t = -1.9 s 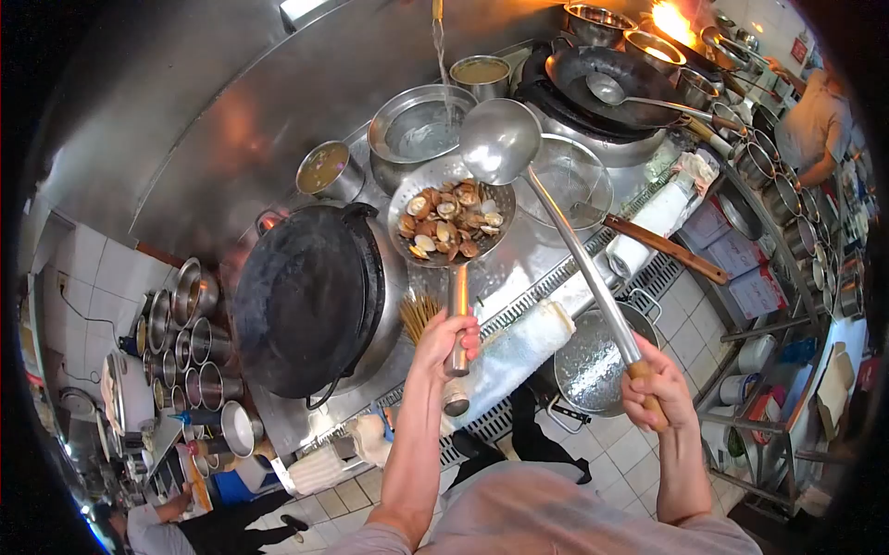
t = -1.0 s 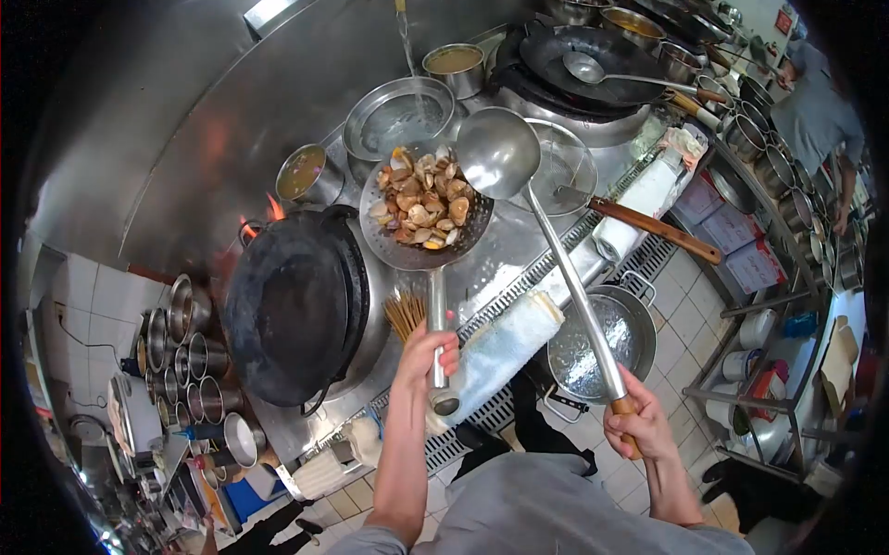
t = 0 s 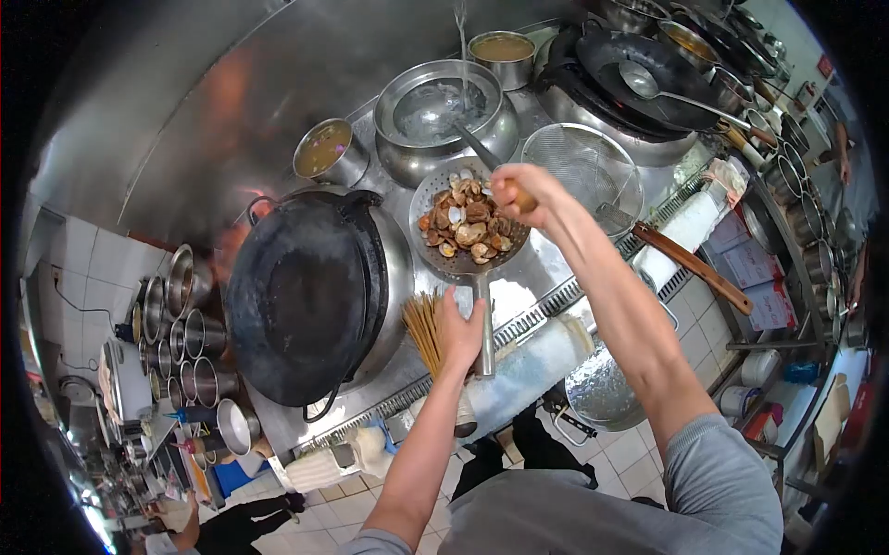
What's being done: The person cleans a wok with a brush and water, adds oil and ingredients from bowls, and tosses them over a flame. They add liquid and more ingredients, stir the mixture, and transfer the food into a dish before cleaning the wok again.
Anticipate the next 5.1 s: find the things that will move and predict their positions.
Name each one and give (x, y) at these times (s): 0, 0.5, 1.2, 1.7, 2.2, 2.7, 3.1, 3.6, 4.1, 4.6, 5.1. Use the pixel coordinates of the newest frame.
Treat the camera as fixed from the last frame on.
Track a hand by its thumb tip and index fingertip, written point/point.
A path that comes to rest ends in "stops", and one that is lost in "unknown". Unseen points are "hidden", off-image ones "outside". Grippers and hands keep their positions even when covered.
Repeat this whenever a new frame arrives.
long steel ladle with wooden grip: (472, 142) (537, 184) (495, 148) (578, 246) (612, 282) (474, 155) (432, 166) (359, 363) (469, 294) (450, 317) (450, 317)
bamboo wok brush: (429, 340) (429, 340) (429, 340) (429, 340) (429, 340) (429, 340) (429, 340) (429, 340) (429, 340) (413, 377) (246, 353)
small white cloth: (367, 452) (367, 452) (367, 452) (367, 452) (367, 452) (367, 452) (359, 447) (373, 431) (352, 508) (346, 527) (358, 551)
left hand: (482, 304)/(455, 292) (507, 230)/(472, 192) (495, 328)/(485, 315) (489, 335)/(484, 328) (481, 355)/(478, 338) (493, 328)/(473, 310) (388, 454)/(357, 437) (384, 449)/(357, 430) (344, 515)/(336, 498) (326, 530)/(333, 516) (339, 554)/(344, 542)
right hand: (497, 175)/(502, 181) (625, 290)/(594, 265) (555, 200)/(560, 207) (630, 412)/(630, 353) (651, 466)/(643, 403) (538, 289)/(534, 240) (489, 203)/(499, 213) (505, 453)/(469, 418) (524, 379)/(529, 340) (444, 403)/(460, 374) (263, 365)/(267, 339)

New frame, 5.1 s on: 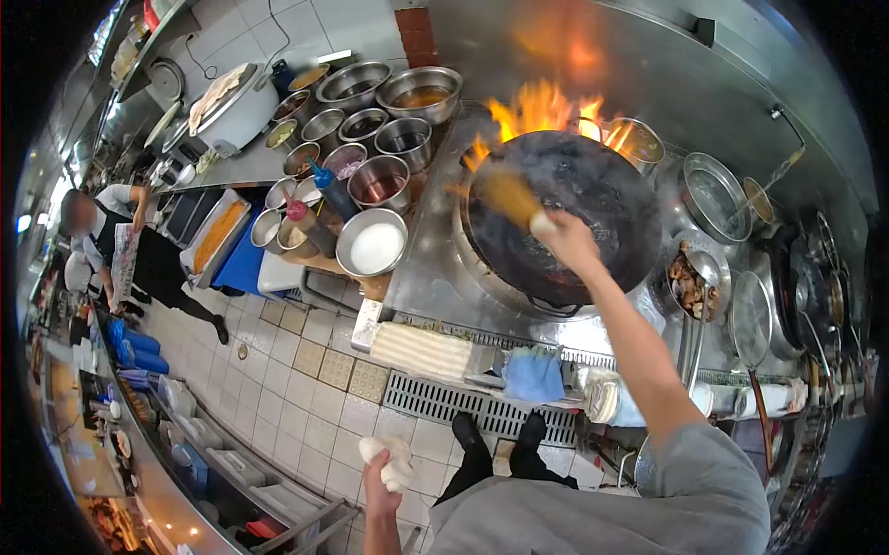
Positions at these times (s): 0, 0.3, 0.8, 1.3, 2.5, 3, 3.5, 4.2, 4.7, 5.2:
bamboo wok brush: (520, 205) (547, 260) (548, 246) (530, 243) (640, 276) (602, 183) (599, 179) (565, 248) (593, 237) (601, 252)
small white cloth: (389, 461) (386, 472) (386, 456) (393, 444) (400, 445) (389, 450) (401, 434) (423, 362) (401, 417) (479, 382)
left hand: (384, 453)/(390, 443) (378, 463)/(384, 460) (376, 450)/(383, 443) (393, 437)/(396, 426) (401, 436)/(403, 431) (387, 441)/(388, 432) (400, 426)/(398, 416) (421, 349)/(424, 343) (397, 409)/(406, 399) (483, 374)/(482, 361)
right hand: (541, 232)/(551, 217) (574, 291)/(573, 265) (578, 281)/(581, 259) (551, 270)/(558, 254) (687, 285)/(679, 269) (612, 211)/(619, 197) (607, 203)/(617, 196) (601, 277)/(603, 253) (619, 267)/(620, 247) (628, 280)/(629, 268)

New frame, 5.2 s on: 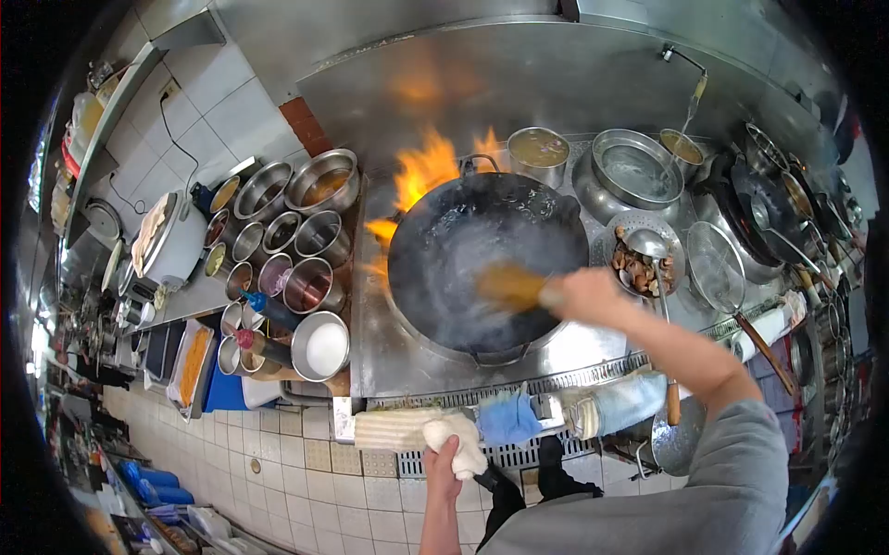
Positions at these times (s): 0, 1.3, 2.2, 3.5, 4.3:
long steel ladle with wooden grip: (663, 302) (663, 302) (663, 302) (495, 218) (322, 210)
bamboo wok brush: (520, 289) (574, 345) (525, 362) (600, 367) (600, 367)
small white cloth: (456, 443) (435, 388) (456, 428) (409, 401) (395, 424)
large black wok: (486, 262) (471, 281) (499, 275) (478, 263) (478, 263)
left hand: (451, 438)/(449, 425) (453, 383)/(447, 372) (489, 427)/(450, 406) (422, 416)/(406, 391) (366, 452)/(347, 420)
right hand: (558, 304)/(557, 290) (614, 411)/(616, 383) (578, 414)/(582, 382) (531, 359)/(530, 325) (299, 231)/(299, 238)

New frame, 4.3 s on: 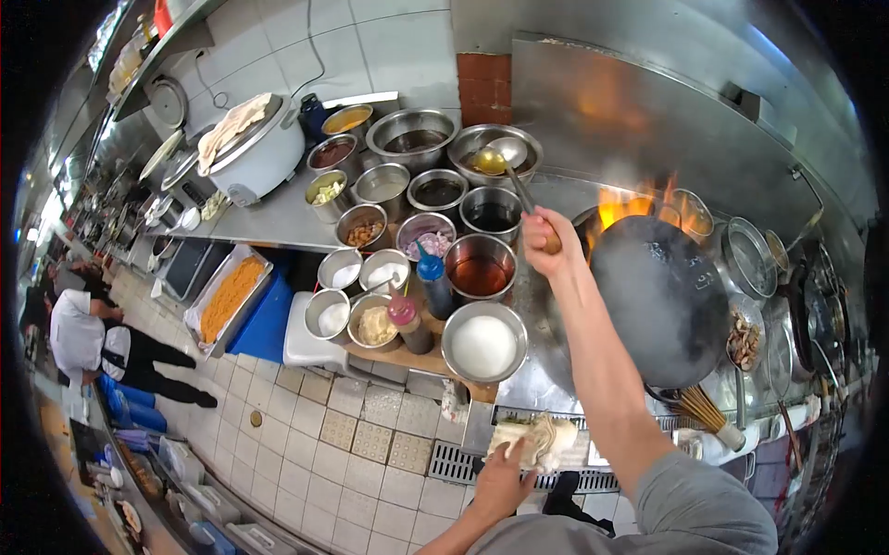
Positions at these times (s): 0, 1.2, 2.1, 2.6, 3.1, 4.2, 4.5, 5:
long steel ladle with wooden grip: (522, 190) (726, 355) (692, 321) (701, 347) hidden (717, 376) (717, 392) (701, 376)
small steel ingredient bowl: hidden hidden hidden hidden outside (731, 334) (712, 342) (689, 381)
chopped scallions and aromatics: hidden hidden hidden hidden outside (689, 330) (688, 326) (675, 314)
left hand: (533, 472)/(522, 436) (591, 525)/(582, 515) outside outside outside (674, 330)/(669, 327) (644, 335)/(641, 343) (606, 374)/(602, 383)
right hand: (534, 209)/(536, 217) (742, 441)/(735, 424) (712, 379)/(711, 362) (707, 428)/(707, 417) (705, 430)/(703, 425) (720, 469)/(725, 443) (728, 480)/(728, 456) (723, 454)/(718, 430)

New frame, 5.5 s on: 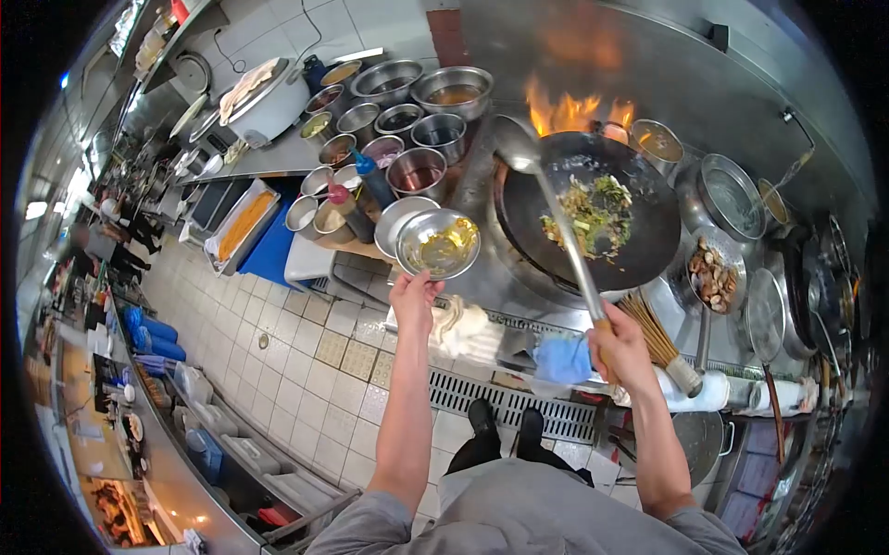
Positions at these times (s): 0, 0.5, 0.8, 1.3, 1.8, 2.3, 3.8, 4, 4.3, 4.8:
long steel ladle with wooden grip: (557, 215) (428, 202) (434, 188) (590, 211) (674, 280) (649, 312) (649, 299) (647, 287) (643, 270) (674, 250)
small steel ingredient bowl: (438, 244) (368, 250) (384, 221) (508, 177) (573, 200) (581, 218) outside outside outside hidden
chopped scallions and aromatics: (592, 216) (592, 216) (592, 216) (592, 216) (601, 216) (625, 215) hidden hidden hidden (608, 238)
left hand: (426, 270)/(419, 277) (375, 275)/(373, 285) (383, 244)/(381, 253) (490, 194)/(486, 198) (545, 203)/(544, 203) (553, 223)/(547, 227) outside outside/(362, 554) (448, 552)/(442, 549) (447, 550)/(446, 547)
right hand: (589, 333)/(589, 299) (456, 237)/(460, 238) (496, 248)/(483, 245) (612, 375)/(615, 330) (652, 419)/(664, 383) (667, 424)/(671, 389) (692, 361)/(688, 335) (680, 323)/(673, 312) (668, 326)/(660, 318) (681, 314)/(677, 304)

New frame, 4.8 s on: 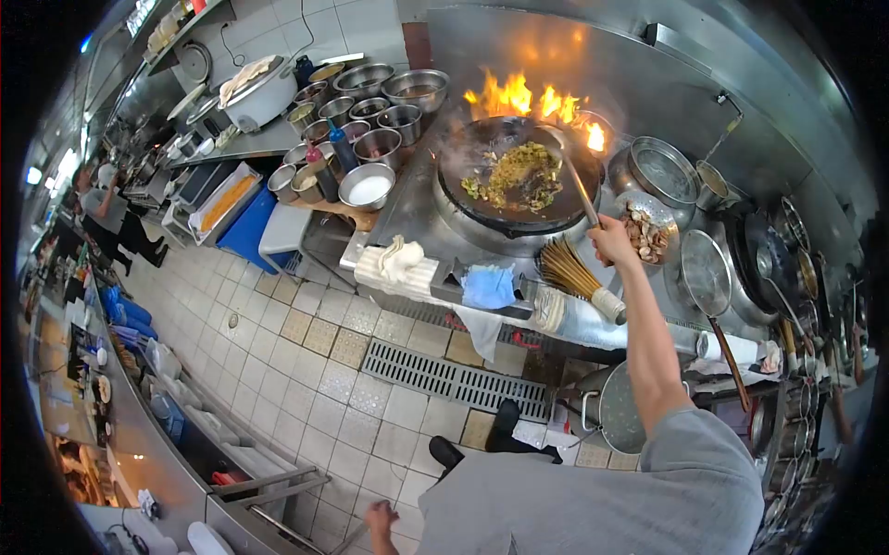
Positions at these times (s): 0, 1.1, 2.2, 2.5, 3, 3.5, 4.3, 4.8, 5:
long steel ladle with wooden grip: (575, 180) (585, 232) (545, 184) (559, 211) (564, 224) (530, 196) (567, 222) (557, 216) (579, 246)
chopped scallions and aromatics: (518, 176) (505, 179) (533, 179) (538, 170) (522, 169) (531, 184) (533, 181) (535, 180) (509, 188)
left hand: (389, 505)/(389, 503) (416, 484)/(415, 483) (432, 472)/(426, 471) (414, 460)/(410, 460) (403, 462)/(402, 464) (403, 460)/(401, 457) (411, 454)/(408, 454) (411, 478)/(407, 477) (414, 470)/(410, 472)
right hand: (589, 235)/(587, 229) (644, 298)/(637, 285) (564, 235)/(562, 227) (588, 260)/(583, 246) (616, 286)/(608, 275) (559, 261)/(553, 250) (611, 279)/(605, 259) (605, 280)/(599, 249) (633, 312)/(630, 276)

